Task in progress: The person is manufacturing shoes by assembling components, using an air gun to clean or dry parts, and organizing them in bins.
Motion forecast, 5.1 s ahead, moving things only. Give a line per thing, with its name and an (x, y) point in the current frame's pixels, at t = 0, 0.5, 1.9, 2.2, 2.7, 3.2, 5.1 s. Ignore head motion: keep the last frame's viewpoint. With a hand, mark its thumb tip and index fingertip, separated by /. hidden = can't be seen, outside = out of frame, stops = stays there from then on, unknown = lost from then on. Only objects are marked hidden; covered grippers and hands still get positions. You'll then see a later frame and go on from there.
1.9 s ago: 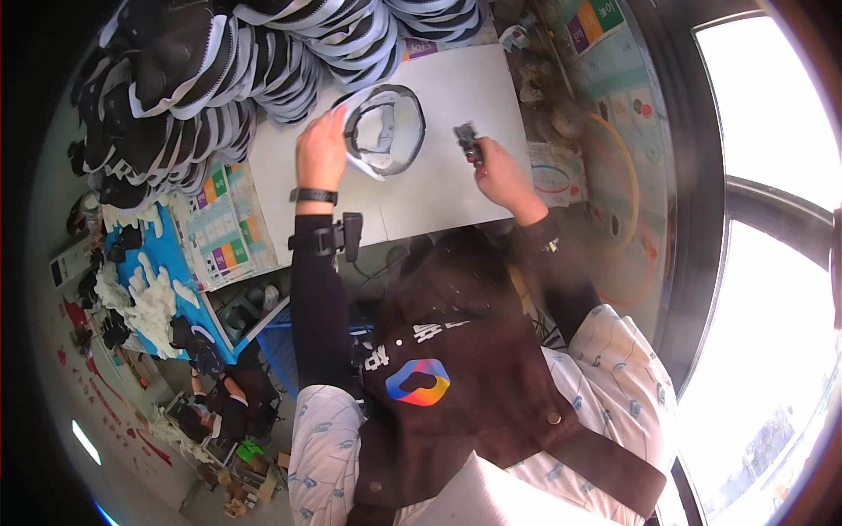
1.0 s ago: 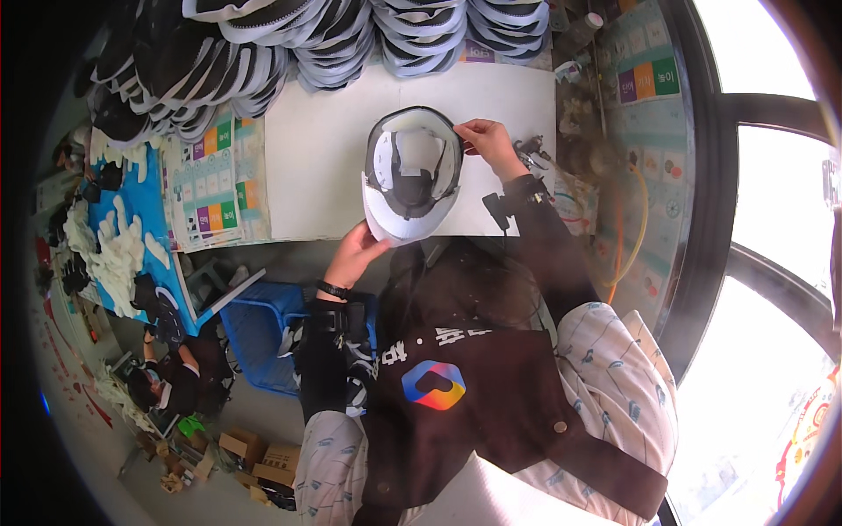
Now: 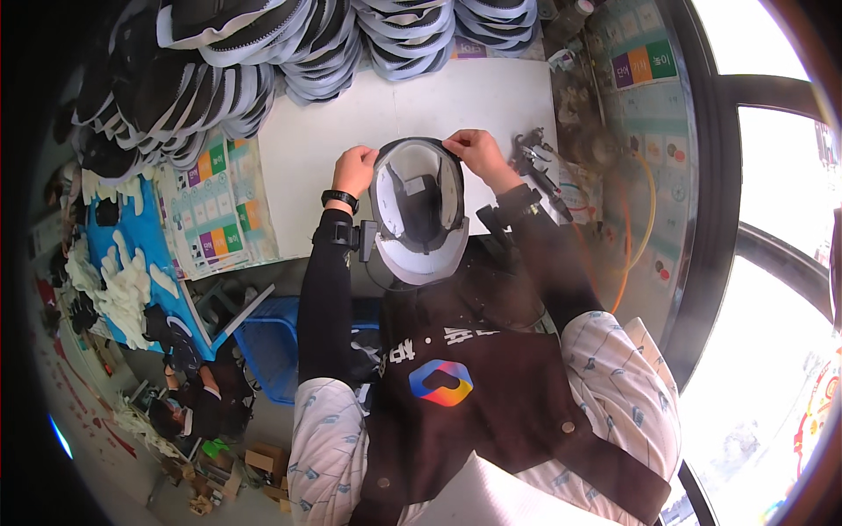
black shoe upper with white trim: (418, 208) (415, 214) (383, 192) (380, 186) stops
air spray gun with hoses: (535, 160) (535, 160) (529, 151) (521, 155) (448, 211) (449, 205) (455, 203)
left hand: (377, 149)/(373, 155) (371, 145)/(382, 146) (375, 131)/(369, 144) (378, 121)/(367, 131) (385, 110)/(374, 127) (385, 111)/(374, 131) (382, 119)/(373, 129)
right hand: (445, 143)/(448, 142) (453, 140)/(443, 148) (522, 174)/(530, 154) (519, 174)/(521, 156) (457, 223)/(449, 215) (457, 219)/(448, 208) (466, 219)/(458, 208)

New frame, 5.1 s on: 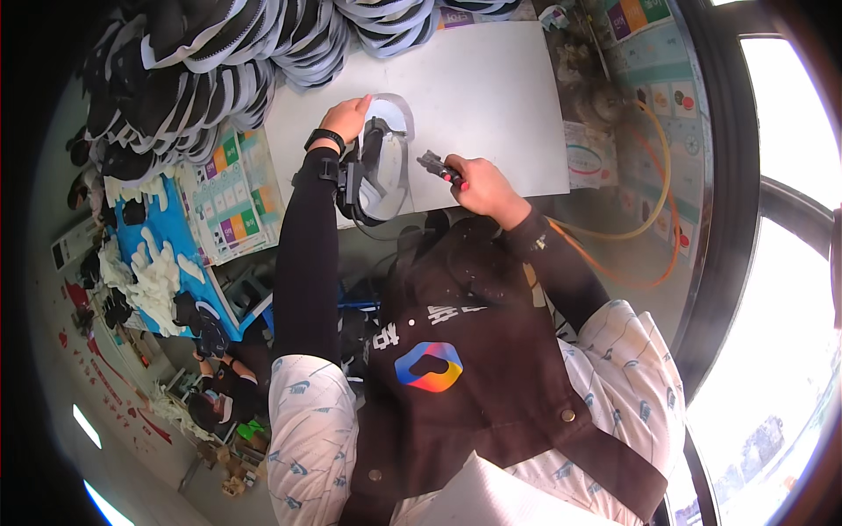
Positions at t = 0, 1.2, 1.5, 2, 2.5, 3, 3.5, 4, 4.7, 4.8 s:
black shoe upper with white trim: (380, 159) (340, 130) (382, 98) (369, 115) (370, 147) (378, 146) (376, 151) (369, 161) (400, 152) (402, 154)
air spray gun with hoses: (441, 170) (510, 146) (511, 152) (522, 170) (479, 158) (466, 151) (459, 154) (483, 147) (481, 164) (485, 154)
left hand: (370, 98)/(365, 109) (261, 136)/(277, 137) (348, 57)/(338, 58) (335, 119)/(330, 114) (386, 171)/(374, 174) (412, 167)/(399, 154) (409, 173)/(394, 162) (338, 161)/(327, 159) (431, 124)/(416, 130) (430, 125)/(417, 133)
right hand: (457, 186)/(449, 176) (517, 168)/(508, 155) (517, 176)/(511, 163) (527, 193)/(523, 180) (488, 179)/(486, 170) (481, 162)/(478, 162) (473, 167)/(473, 166) (494, 169)/(488, 161) (499, 174)/(490, 165) (503, 166)/(495, 157)

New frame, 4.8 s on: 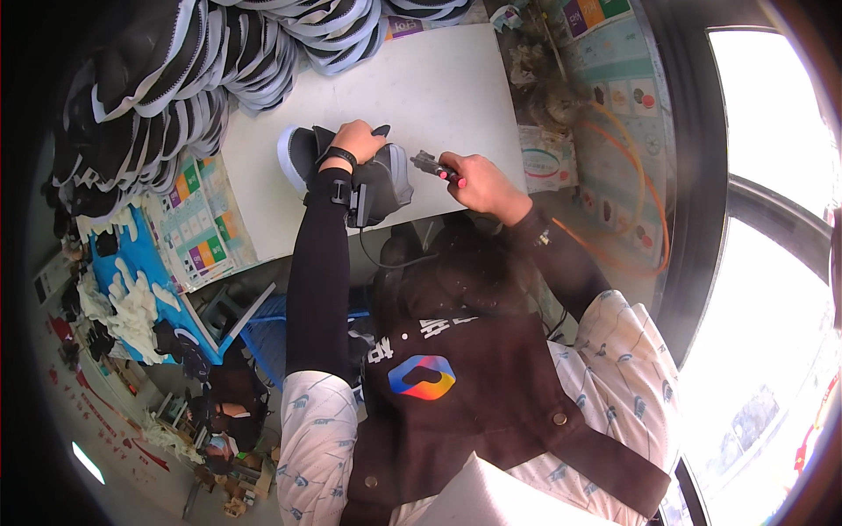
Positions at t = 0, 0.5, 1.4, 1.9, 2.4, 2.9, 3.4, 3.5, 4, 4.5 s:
black shoe upper with white trim: (355, 172) (348, 179) (340, 137) (339, 153) (317, 173) (344, 155) (340, 158) (340, 155) (322, 148) (307, 176)
air spray gun with hoses: (435, 168) (433, 193) (449, 162) (443, 152) (472, 145) (426, 173) (448, 164) (438, 165) (436, 157) (482, 153)
left hand: (382, 140)/(369, 148) (376, 145)/(365, 148) (393, 132)/(390, 126) (382, 160)/(379, 143) (312, 189)/(298, 181) (385, 197)/(364, 184) (382, 194)/(361, 185) (383, 193)/(360, 184) (339, 188)/(326, 179) (271, 234)/(268, 219)
right hand: (455, 180)/(446, 170) (447, 198)/(440, 195) (461, 174)/(454, 163) (454, 158)/(450, 157) (483, 167)/(466, 152) (441, 198)/(429, 188) (453, 187)/(449, 179) (445, 189)/(441, 180) (441, 178)/(438, 165) (364, 164)/(384, 120)

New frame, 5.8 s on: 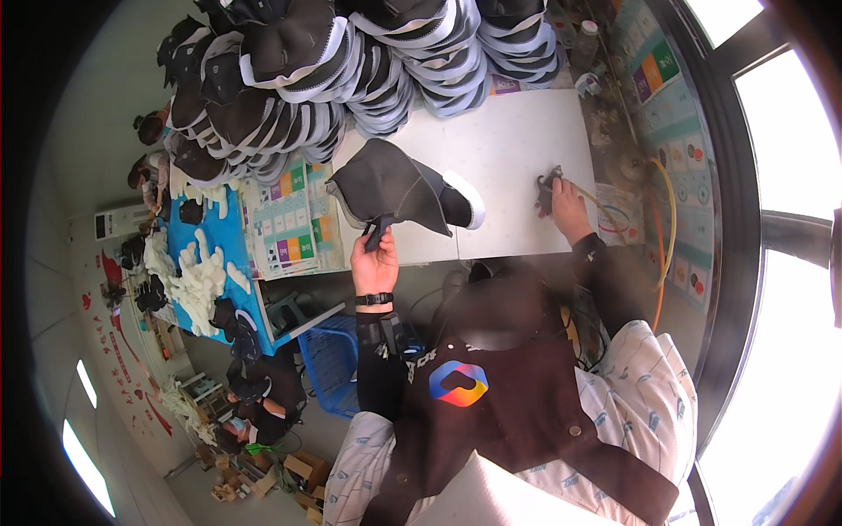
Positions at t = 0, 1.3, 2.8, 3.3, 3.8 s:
black shoe upper with white trim: (399, 188) (423, 226) (409, 238) (406, 237) (421, 224)
air spray gun with hoses: (549, 192) (501, 209) (521, 203) (520, 204) (505, 203)
left hand: (366, 234)/(383, 224) (384, 231)/(389, 234) (360, 242)/(367, 237) (359, 243)/(363, 236) (379, 230)/(386, 230)
right hand: (556, 204)/(558, 184) (511, 228)/(506, 222) (524, 225)/(518, 220) (526, 223)/(518, 219) (505, 229)/(497, 222)

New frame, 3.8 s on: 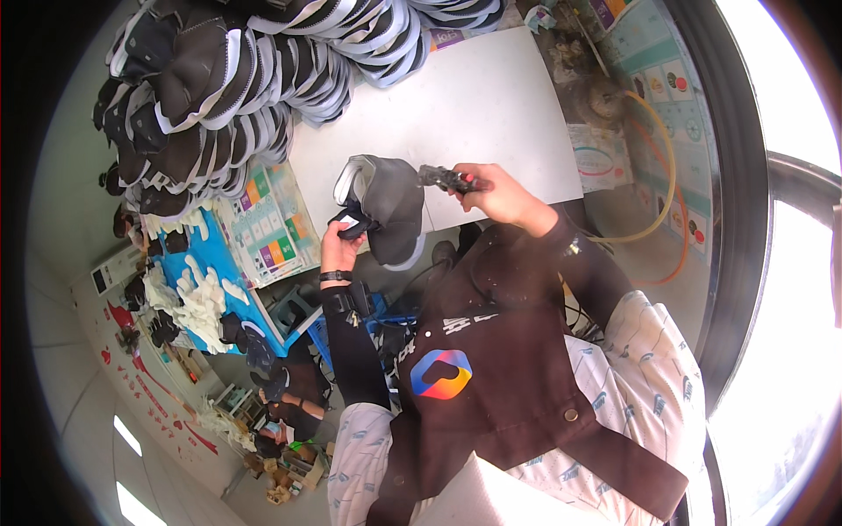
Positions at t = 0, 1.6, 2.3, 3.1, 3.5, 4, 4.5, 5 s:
black shoe upper with white trim: (384, 206) (373, 216) (378, 197) (353, 240) (312, 234) (166, 187) stops
air spray gun with hoses: (450, 180) (458, 201) (459, 171) (492, 124) (510, 132) stops
left hand: (344, 222)/(352, 220) (337, 246)/(338, 232) (347, 230)/(343, 216) (317, 277)/(322, 274) (267, 282)/(270, 275) (167, 336)/(158, 339) (447, 388)/(463, 389) (534, 368)/(539, 360)
right hand: (466, 199)/(455, 194) (487, 212)/(475, 206) (485, 186)/(474, 179) (508, 134)/(500, 115) (488, 165)/(483, 151) (429, 172)/(423, 161) (339, 237)/(334, 236) (346, 330)/(335, 332)

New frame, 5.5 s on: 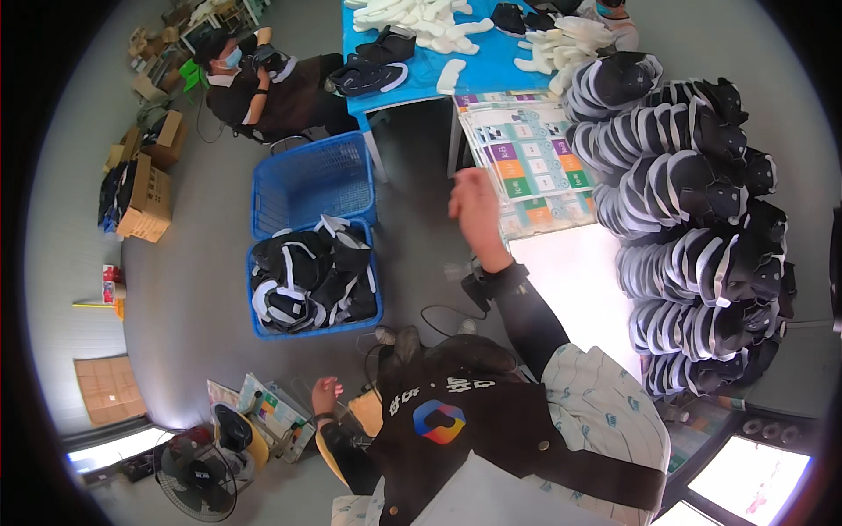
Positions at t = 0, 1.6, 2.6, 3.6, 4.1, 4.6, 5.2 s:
air spray gun with hoses: (593, 420) (593, 420) (593, 420) (593, 420) (593, 420) (601, 412) (591, 399)
black shoe upper with white trim: hidden (294, 255) (523, 246) (534, 362) (572, 352) (560, 342) (559, 340)
left hand: (331, 368)/(334, 369) (293, 269)/(292, 284) (462, 245)/(452, 230) (522, 298)/(534, 302) (578, 334)/(583, 317) (564, 325)/(567, 311) (565, 322)/(570, 311)
right hand: (477, 182)/(478, 173) (447, 283)/(451, 282) (545, 275)/(539, 255) (589, 356)/(602, 342) (604, 359)/(612, 348) (577, 414)/(587, 415) (574, 403)/(573, 395)

